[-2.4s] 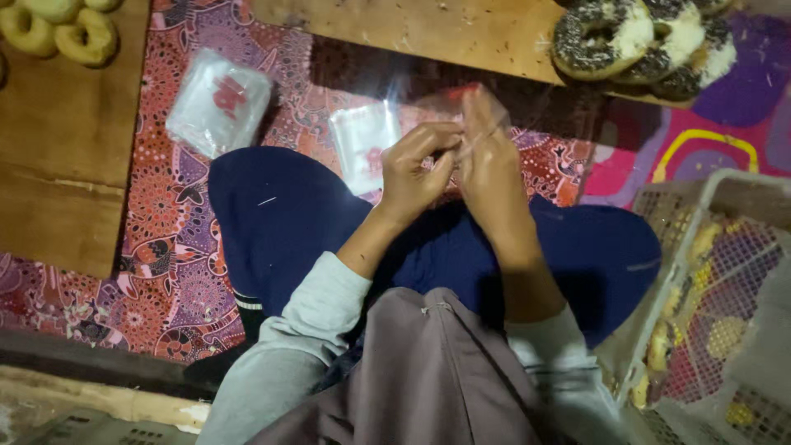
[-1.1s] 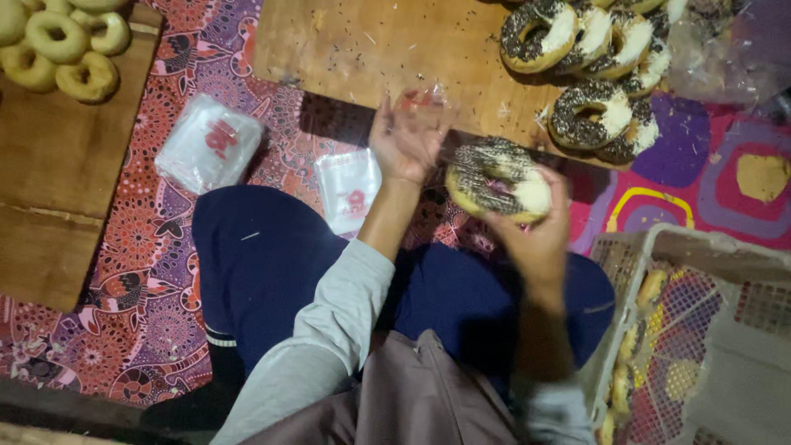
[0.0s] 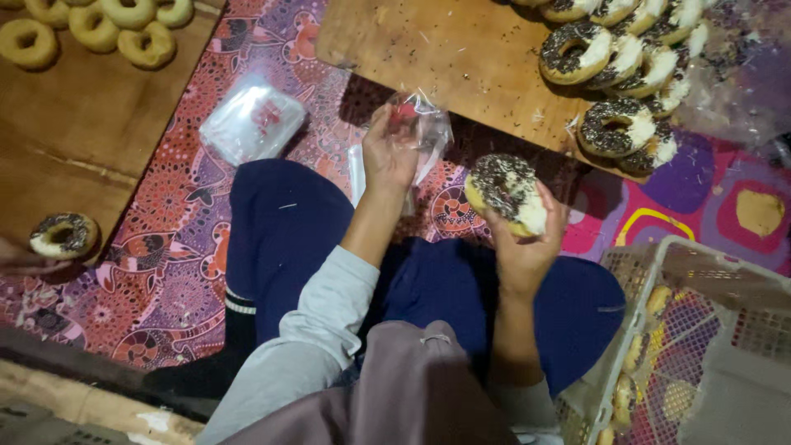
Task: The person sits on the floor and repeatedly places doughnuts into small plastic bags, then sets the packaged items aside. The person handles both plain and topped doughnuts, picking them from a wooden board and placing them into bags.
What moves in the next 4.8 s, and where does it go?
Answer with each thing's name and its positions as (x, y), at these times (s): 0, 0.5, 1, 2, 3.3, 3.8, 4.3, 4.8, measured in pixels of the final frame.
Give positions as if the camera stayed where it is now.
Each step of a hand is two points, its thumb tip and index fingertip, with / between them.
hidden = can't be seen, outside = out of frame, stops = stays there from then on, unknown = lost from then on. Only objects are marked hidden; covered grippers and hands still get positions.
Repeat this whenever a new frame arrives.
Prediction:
chocolate sprinkle and white topped doughnut: (507, 194) (448, 234) (496, 218) (457, 155) (295, 269) (316, 264) (296, 255) (386, 210)
clear plastic bag with red logo: (414, 133) (433, 155) (435, 138) (455, 146) (294, 258) (316, 259) (298, 254) (386, 212)
left hand: (387, 112)/(388, 110) (419, 125)/(414, 123) (401, 119)/(399, 119) (452, 208)/(445, 195) (271, 251)/(276, 242) (248, 244)/(289, 229) (274, 258)/(279, 274) (364, 227)/(364, 229)
right hand: (485, 210)/(530, 183) (448, 260)/(453, 199) (495, 238)/(532, 167) (454, 186)/(487, 149) (348, 196)/(339, 179) (340, 233)/(323, 230) (325, 235)/(339, 245) (437, 194)/(438, 184)

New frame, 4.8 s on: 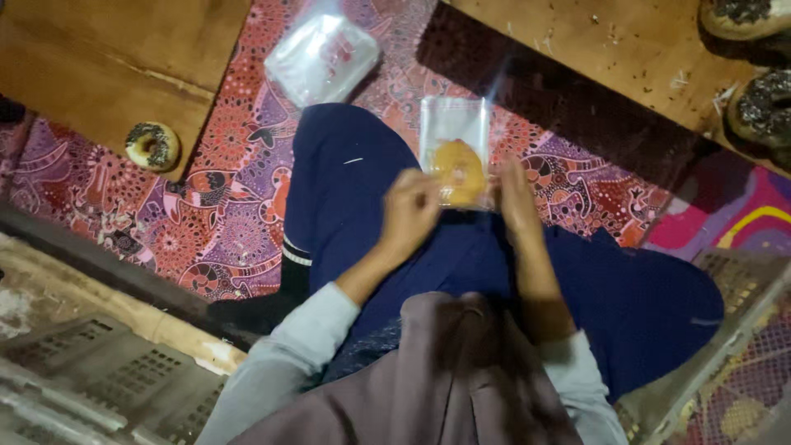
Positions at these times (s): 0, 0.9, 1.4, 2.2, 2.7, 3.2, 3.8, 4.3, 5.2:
chocolate sprinkle and white topped doughnut: (457, 173) (506, 175) (531, 176) stops
chocolate sprinkle and white topped doughnut: (745, 15) (745, 15) (745, 15) (587, 89) (573, 69) (415, 148) (347, 210) (338, 197) (329, 227)
clear plastic bag with red logo: (457, 176) (505, 176) (531, 176) stops
clear plastic bag with red logo: (454, 127) (489, 106) (587, 83) (571, 72) (577, 60) (416, 144) (355, 199) (339, 185) (328, 221)
bundle of clear plastic bags: hidden hidden hidden hidden hidden hidden hidden (330, 55) (345, 64)
left hand: (434, 189)/(433, 190) (464, 90)/(455, 50) (567, 65)/(574, 37) (505, 22)/(534, 16) (575, 171)/(532, 80) (385, 129)/(398, 129) (327, 180)/(341, 184) (326, 168)/(340, 166) (331, 191)/(339, 180)
right hand: (514, 164)/(515, 151) (520, 109)/(525, 90) (553, 127)/(564, 87) (565, 134)/(634, 71) (544, 105)/(615, 61) (504, 63)/(509, 53) outside (354, 58)/(364, 43) (431, 183)/(424, 156)

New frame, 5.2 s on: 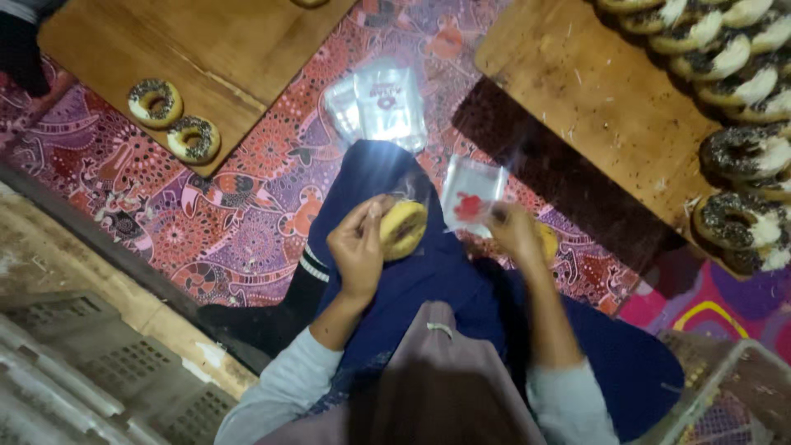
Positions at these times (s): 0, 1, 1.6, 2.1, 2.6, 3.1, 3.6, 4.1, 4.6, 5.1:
chocolate sprinkle and white topped doughnut: (400, 229) (443, 215) (544, 227) (563, 232) stops
chocolate sprinkle and white topped doughnut: (738, 222) (738, 222) (738, 222) (738, 222) (738, 222) (738, 222) (705, 253) (657, 245) (648, 230) (670, 172)
clear plastic bag with red logo: (402, 222) (443, 216) (543, 226) (563, 232) stops
clear plastic bag with red logo: (472, 197) (472, 197) (472, 197) (493, 169) (591, 160) (620, 191) (590, 162) (601, 171) (590, 143) (556, 188)
left hand: (386, 200)/(394, 193) (391, 236)/(383, 244) (494, 190)/(487, 175) (489, 182)/(487, 160) (561, 201)/(574, 186) (588, 168)/(593, 146) (559, 142)/(572, 143) (557, 142)/(560, 140) (535, 135)/(535, 133) (511, 165)/(520, 168)
right hand: (463, 215)/(460, 190) (471, 219)/(471, 230) (561, 221)/(565, 218) (499, 172)/(509, 161) (557, 184)/(587, 153) (683, 238)/(766, 202) (661, 275)/(712, 256) (608, 264)/(690, 230) (612, 237)/(678, 228) (559, 223)/(593, 185)

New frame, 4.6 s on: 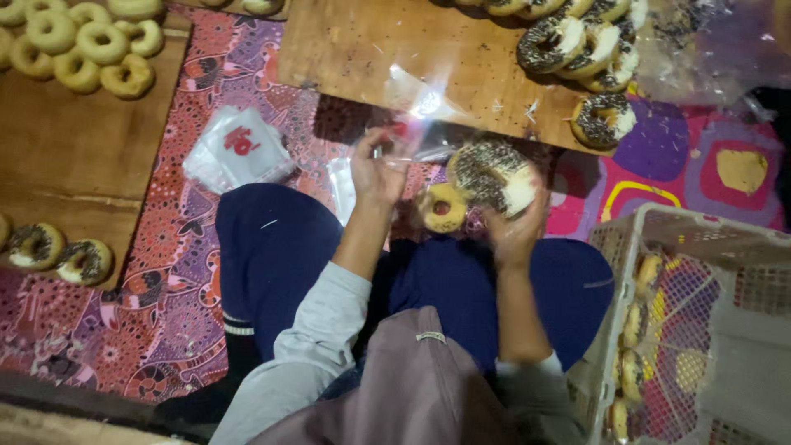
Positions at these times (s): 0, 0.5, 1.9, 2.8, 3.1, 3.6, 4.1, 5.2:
chocolate sprinkle and white topped doughnut: (492, 178) (496, 115) (496, 115) (487, 114) (426, 173) (407, 154) (344, 199) (277, 290)
clear plastic bag with red logo: (418, 124) (408, 175) (390, 233) (390, 145) (414, 156) (393, 150) (330, 210) (256, 286)
left hand: (379, 136)/(378, 134) (383, 168)/(392, 167) (408, 216)/(409, 205) (365, 128)/(372, 128) (367, 127)/(380, 115) (426, 212)/(394, 180) (375, 249)/(371, 217) (258, 273)/(267, 265)
right hand: (473, 196)/(524, 162) (438, 202)/(439, 158) (422, 226)/(410, 205) (473, 140)/(510, 120) (419, 211)/(455, 166) (422, 178)/(444, 142) (376, 216)/(378, 179) (329, 218)/(327, 206)

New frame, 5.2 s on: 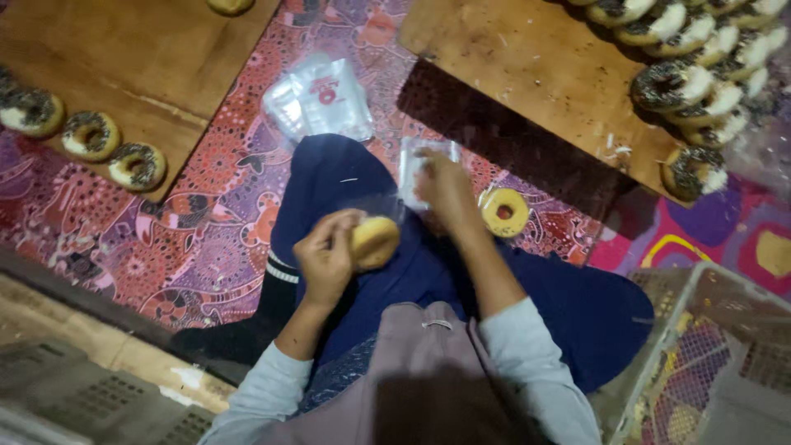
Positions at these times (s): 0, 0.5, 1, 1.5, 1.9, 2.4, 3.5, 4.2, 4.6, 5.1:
chocolate sprinkle and white topped doughnut: hidden hidden hidden hidden hidden (506, 204) (628, 444) outside stops
chocolate sprinkle and white topped doughnut: (504, 211) (504, 211) (504, 211) (504, 211) (503, 207) (501, 200) outside outside stops
chocolate sprinkle and white topped doughnut: (372, 242) (375, 240) (357, 217) (441, 212) (509, 209) (514, 195) outside outside stops
clear plastic bag with red logo: hidden hidden hidden hidden hidden (506, 204) (628, 444) outside stops
clear plastic bag with red logo: (504, 211) (504, 211) (504, 211) (504, 211) (503, 207) (501, 200) outside outside stops
clear plastic bag with red logo: (373, 232) (378, 235) (358, 217) (442, 212) (512, 208) (518, 196) outside outside stops
clear plastic bag with red logo: (424, 169) (424, 169) (424, 169) (424, 169) (424, 169) (424, 169) (411, 166) (547, 192) (583, 189) (555, 180)
left hand: (342, 219)/(351, 214) (318, 202)/(341, 199) (319, 218)/(323, 232) (416, 227)/(415, 227) (497, 203)/(477, 206) (479, 189)/(476, 187) (421, 160)/(412, 148) (520, 172)/(530, 144) (552, 237)/(567, 205) (550, 134)/(555, 137)
right hand: (414, 185)/(415, 173) (389, 213)/(376, 208) (375, 203)/(380, 211) (443, 205)/(439, 206) (516, 200)/(533, 201) (513, 194)/(516, 188) outside/(637, 428) (571, 202)/(588, 180) (565, 214)/(598, 182) (539, 276)/(535, 255)

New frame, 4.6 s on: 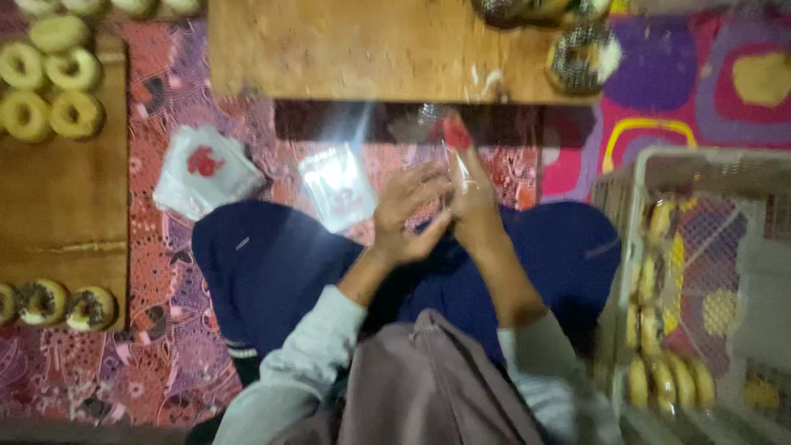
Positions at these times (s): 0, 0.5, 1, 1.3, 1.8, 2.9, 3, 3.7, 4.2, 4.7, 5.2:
chocolate sprinkle and white topped doughnut: (583, 57) (583, 57) (568, 61) (467, 115) (417, 113) (253, 334) (257, 320) (243, 329) (278, 314) (257, 270) (412, 185)
clear plastic bag with red logo: (439, 142) (433, 129) (440, 92) (457, 104) (412, 114) (263, 325) (267, 310) (259, 320) (285, 302) (263, 267) (410, 186)
left hand: (439, 206)/(427, 170) (394, 89)/(402, 90) (394, 67)/(419, 65) (399, 81)/(425, 53) (447, 190)/(393, 151) (257, 291)/(261, 281) (255, 293)/(258, 283) (204, 326)/(208, 277) (256, 281)/(266, 276) (253, 296)/(260, 303) (348, 184)/(331, 162)
right hand: (441, 174)/(450, 126) (475, 232)/(465, 210) (550, 104)/(595, 45) (456, 167)/(498, 115) (416, 145)/(460, 84) (262, 285)/(237, 277) (280, 259)/(259, 248) (289, 340)/(271, 275) (293, 254)/(288, 258) (319, 241)/(328, 246) (419, 158)/(427, 147)

